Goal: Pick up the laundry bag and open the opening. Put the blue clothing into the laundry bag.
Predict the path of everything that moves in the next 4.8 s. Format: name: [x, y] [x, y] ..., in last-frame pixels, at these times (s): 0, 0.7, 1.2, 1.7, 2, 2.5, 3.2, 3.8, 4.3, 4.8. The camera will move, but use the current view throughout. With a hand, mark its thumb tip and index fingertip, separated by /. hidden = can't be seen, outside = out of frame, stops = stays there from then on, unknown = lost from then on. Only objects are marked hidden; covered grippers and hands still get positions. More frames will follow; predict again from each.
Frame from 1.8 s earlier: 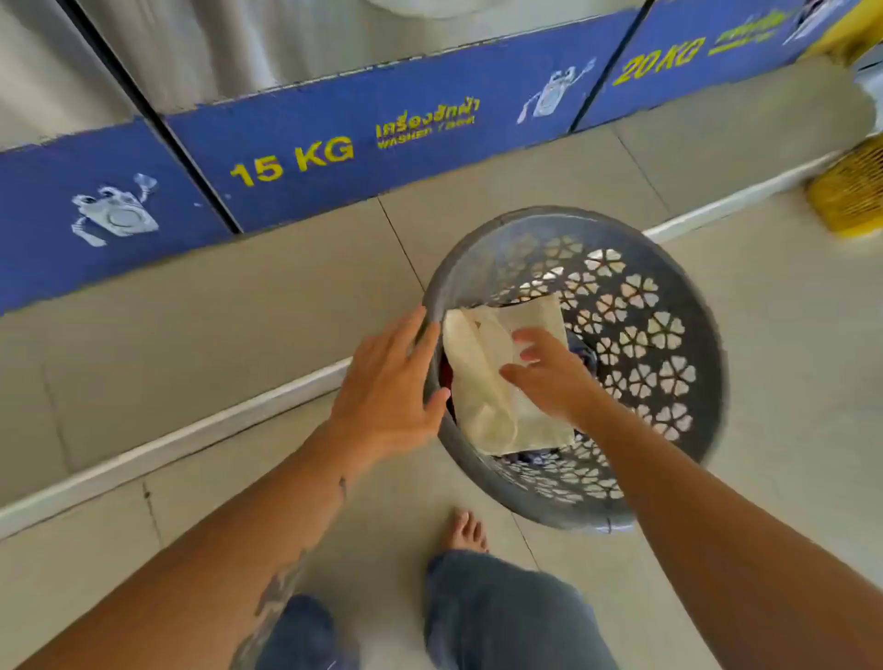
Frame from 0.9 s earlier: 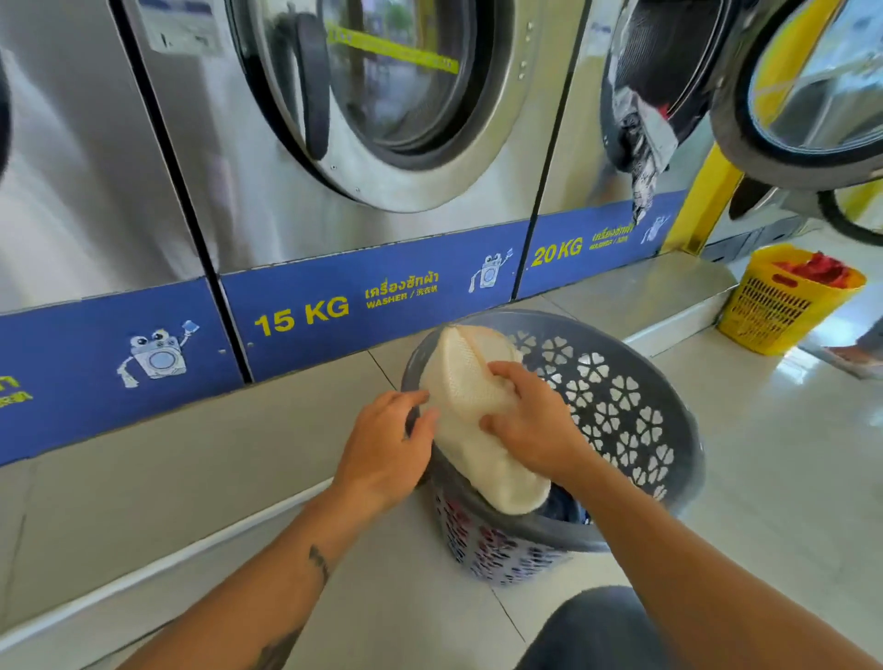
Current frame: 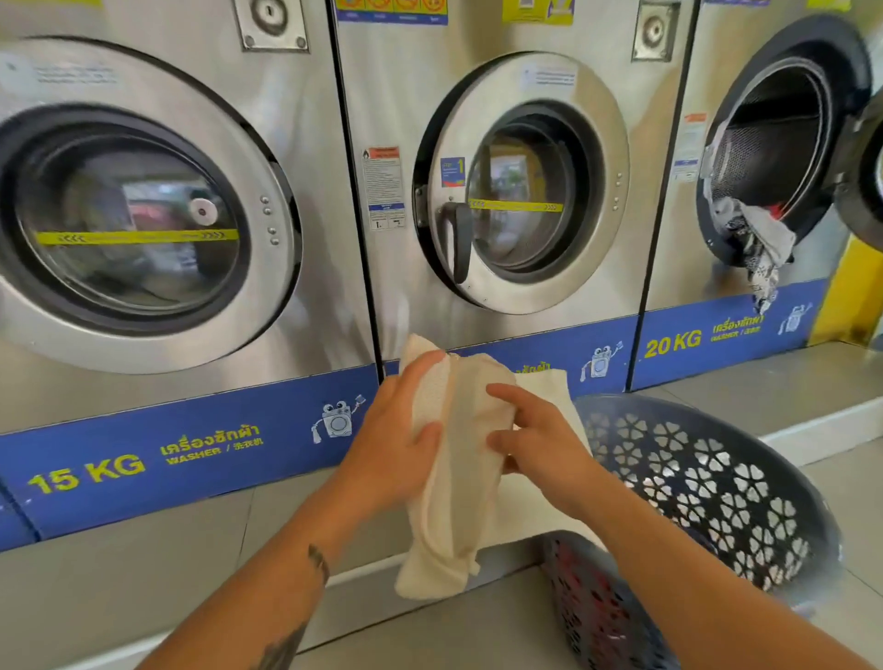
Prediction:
cream mesh laundry bag: [469, 463] [429, 439] [430, 324] [467, 544] [477, 552] [494, 524] [486, 489] [463, 490] [476, 484] [448, 490]
blue garment: [623, 503] [623, 503] [623, 503] [623, 503] [623, 503] [608, 501] [558, 411] [516, 405] [530, 423] [495, 424]
left hand: [433, 421]/[445, 355] [368, 403]/[398, 354] [370, 274]/[401, 234] [437, 480]/[464, 452] [457, 486]/[478, 459] [489, 458]/[509, 444] [469, 422]/[483, 407] [456, 413]/[469, 399] [463, 413]/[474, 397] [444, 412]/[459, 397]
right hand: [491, 438]/[485, 386] [462, 423]/[448, 378] [531, 426]/[525, 394] [538, 485]/[526, 457] [608, 535]/[593, 508] [632, 592]/[618, 535] [569, 441]/[554, 430] [530, 468]/[509, 461] [560, 467]/[552, 457] [497, 524]/[473, 502]

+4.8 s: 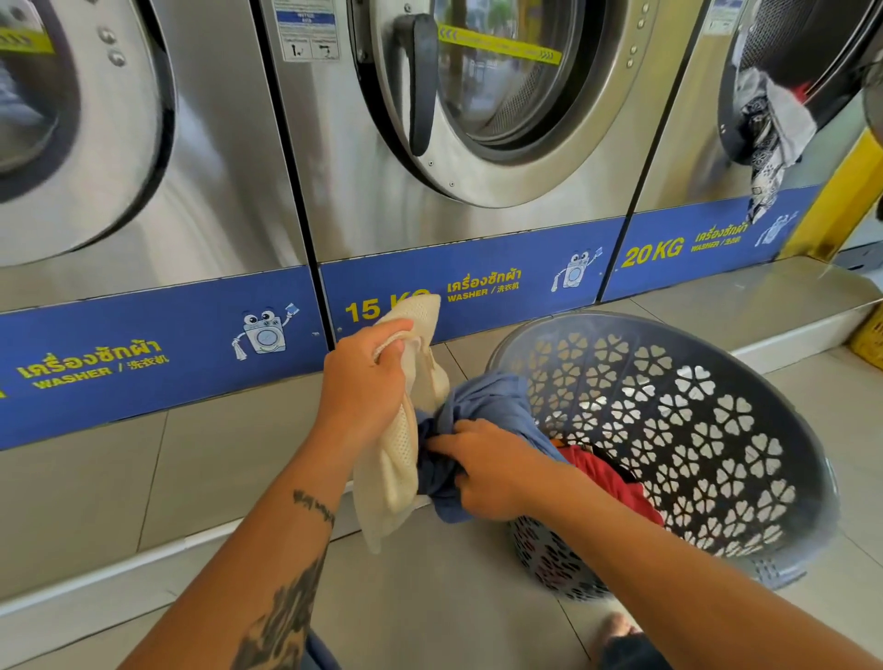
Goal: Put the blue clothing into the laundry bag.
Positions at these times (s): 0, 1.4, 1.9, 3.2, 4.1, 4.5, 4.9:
cream mesh laundry bag: [395, 442] [404, 443] [418, 452] [424, 455] [417, 460] [439, 487] [455, 497]
blue garment: [476, 421] [488, 447] [489, 434] [477, 445] [454, 467] [476, 498] [495, 492]
left hand: [391, 338]/[412, 317] [401, 350]/[422, 327] [425, 353]/[442, 333] [419, 358]/[440, 337] [398, 355]/[423, 335] [426, 395]/[445, 378] [445, 417]/[461, 401]
right hand: [456, 474]/[427, 446] [520, 422]/[507, 358] [471, 406]/[496, 368] [485, 489]/[475, 416] [476, 474]/[456, 435] [523, 432]/[485, 418] [576, 520]/[561, 462]

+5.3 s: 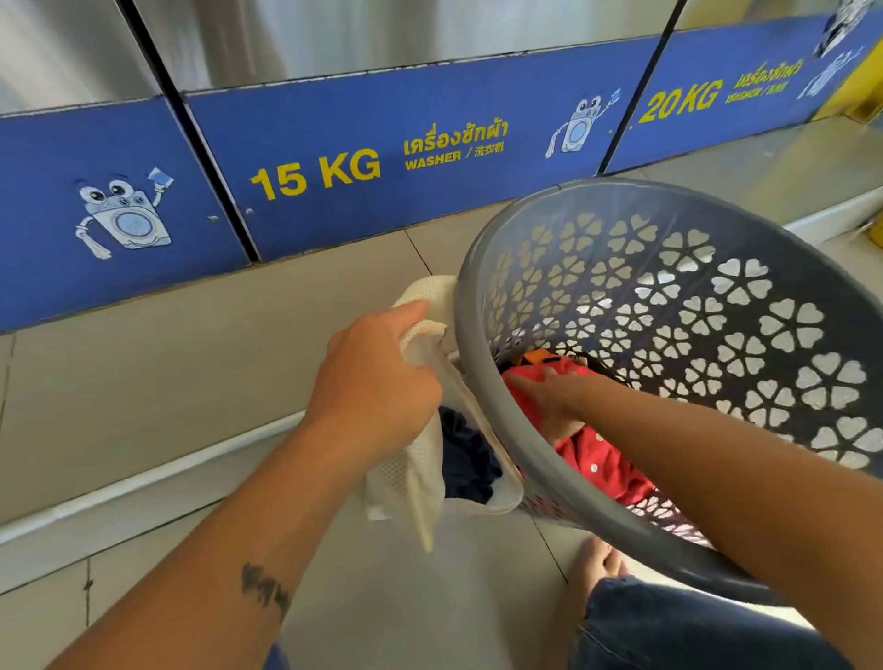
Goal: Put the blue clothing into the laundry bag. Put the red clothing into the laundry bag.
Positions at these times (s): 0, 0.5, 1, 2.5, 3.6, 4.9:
cream mesh laundry bag: [425, 442] [389, 416] [353, 487] [332, 469] [278, 458] [292, 472]
blue garment: [466, 459] [443, 443] [442, 520] hidden hidden hidden
left hand: [424, 363]/[438, 319] [355, 317]/[383, 239] [349, 239]/[382, 208] [278, 227]/[302, 190] [251, 234]/[288, 193] [217, 273]/[257, 235]
right hand: [547, 452]/[510, 375] [576, 386]/[534, 372] [540, 374]/[533, 346] [439, 448]/[427, 291] [448, 444]/[430, 287] [357, 507]/[322, 350]

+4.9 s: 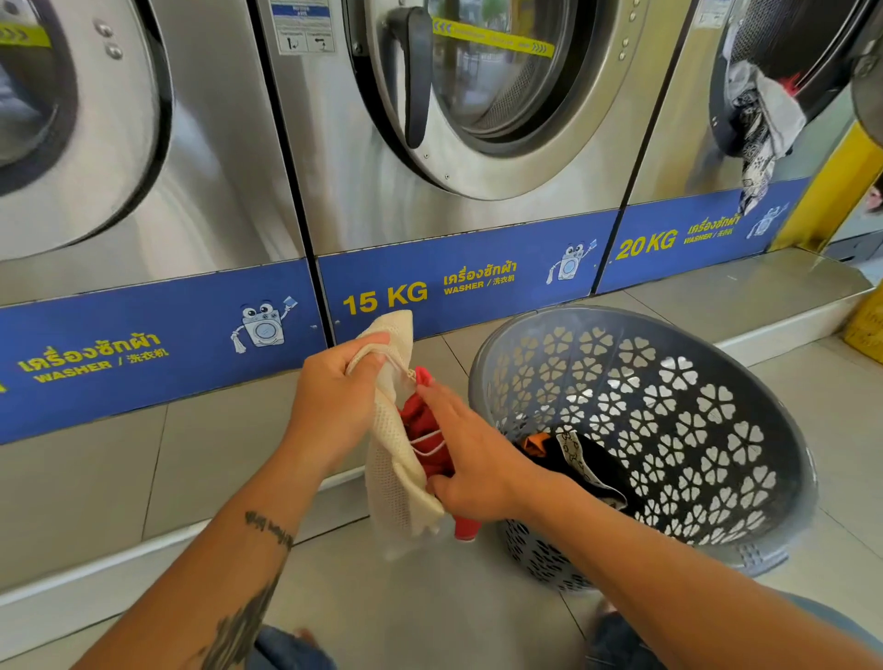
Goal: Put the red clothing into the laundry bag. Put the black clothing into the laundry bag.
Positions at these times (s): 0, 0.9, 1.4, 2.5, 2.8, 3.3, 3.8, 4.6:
cream mesh laundry bag: [396, 449] [374, 462] [375, 471] [409, 498] [435, 481] [445, 463] [430, 451] [395, 441]
red garment: [430, 445] [413, 462] [414, 454] [432, 482] [461, 467] [470, 454] [458, 445] hidden
black garment: [586, 470] [586, 470] [586, 470] [586, 470] [586, 470] [530, 430] [535, 378] [474, 401]
left hand: [373, 347]/[390, 331] [356, 353]/[374, 335] [371, 367]/[390, 349] [388, 398]/[398, 387] [421, 383]/[440, 383] [459, 397]/[464, 374] [424, 353]/[431, 355] [411, 335]/[428, 329]
right hand: [426, 479]/[409, 391] [428, 535]/[400, 429] [417, 437]/[423, 402] [573, 450]/[552, 409] [599, 483]/[574, 436] [545, 508]/[514, 460] [560, 429]/[542, 432] [439, 459]/[397, 432]

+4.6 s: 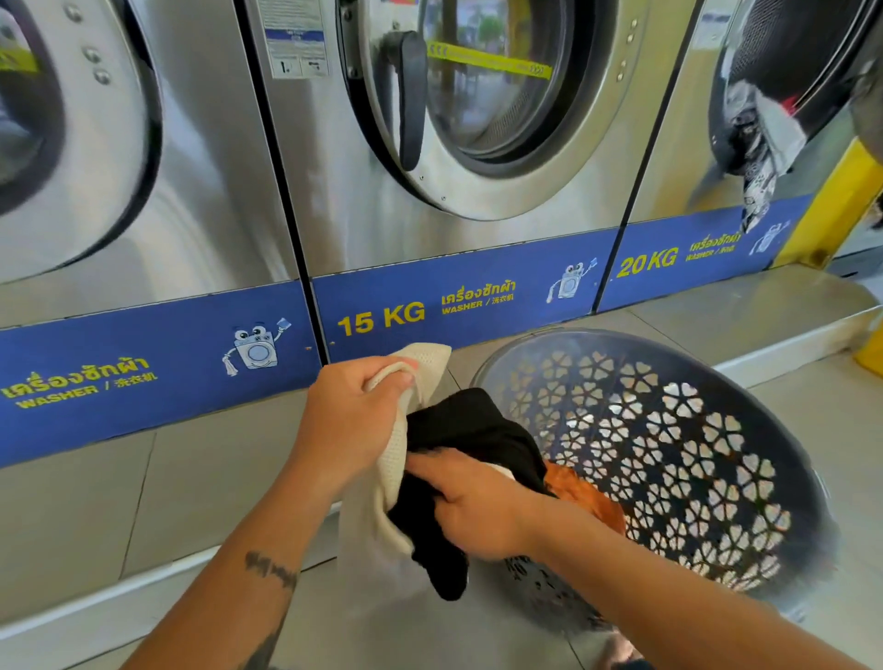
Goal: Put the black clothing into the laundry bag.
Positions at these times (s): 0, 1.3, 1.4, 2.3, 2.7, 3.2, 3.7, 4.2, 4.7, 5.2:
cream mesh laundry bag: [384, 483] [364, 498] [370, 498] [349, 507] [300, 523] [303, 539] [321, 540] [303, 573] outside outside
black garment: [462, 463] [429, 555] [435, 550] [431, 547] [407, 563] [405, 569] [401, 572] [385, 589] [308, 648] outside
left hand: [402, 368]/[420, 361] [359, 383]/[383, 363] [369, 380]/[394, 361] [340, 387]/[361, 363] [302, 416]/[325, 391] [273, 417]/[291, 393] [299, 422]/[317, 398] [264, 449]/[286, 425] [207, 589]/[234, 568] [212, 613]/[247, 586]
right hand: [432, 501]/[388, 470] [409, 496]/[393, 447] [409, 519]/[373, 487] [424, 440]/[439, 403] [351, 530]/[336, 478] [396, 486]/[388, 419] [378, 504]/[386, 428] [323, 573]/[296, 533] [366, 667]/[365, 586] [333, 635]/[315, 581]

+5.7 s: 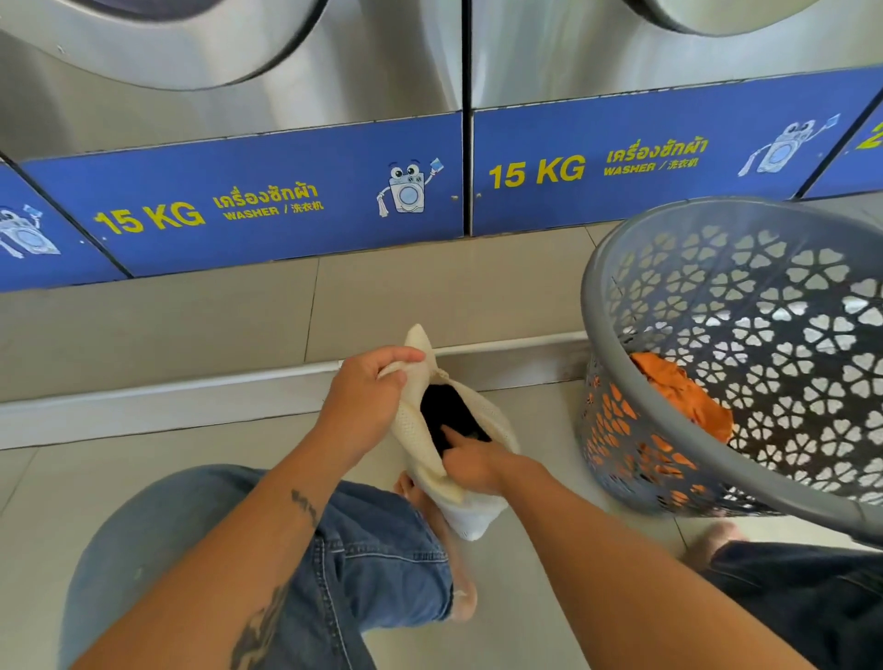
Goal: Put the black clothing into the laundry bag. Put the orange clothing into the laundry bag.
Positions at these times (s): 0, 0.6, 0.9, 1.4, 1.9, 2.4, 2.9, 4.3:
cream mesh laundry bag: [439, 449] [476, 458] [486, 463] [544, 428] [540, 384] [522, 378] [525, 342] [503, 381]
black garment: [450, 417] [493, 426] [492, 429] [572, 412] [565, 378] [551, 375] [564, 328] hidden
orange garment: [676, 401] [676, 401] [676, 401] [676, 401] [663, 428] [671, 419] [687, 302] [578, 343]
left hand: [398, 371]/[429, 352] [422, 362]/[450, 354] [446, 364]/[464, 355] [523, 312]/[536, 309] [518, 319]/[527, 299] [497, 309]/[512, 311] [496, 182]/[524, 181] [480, 217]/[496, 217]
right hand: [440, 455]/[438, 423] [527, 452]/[537, 433] [507, 433]/[499, 420] [679, 392]/[656, 331] [619, 404]/[603, 365] [632, 393]/[621, 377] [715, 256]/[721, 258] [550, 324]/[521, 268]

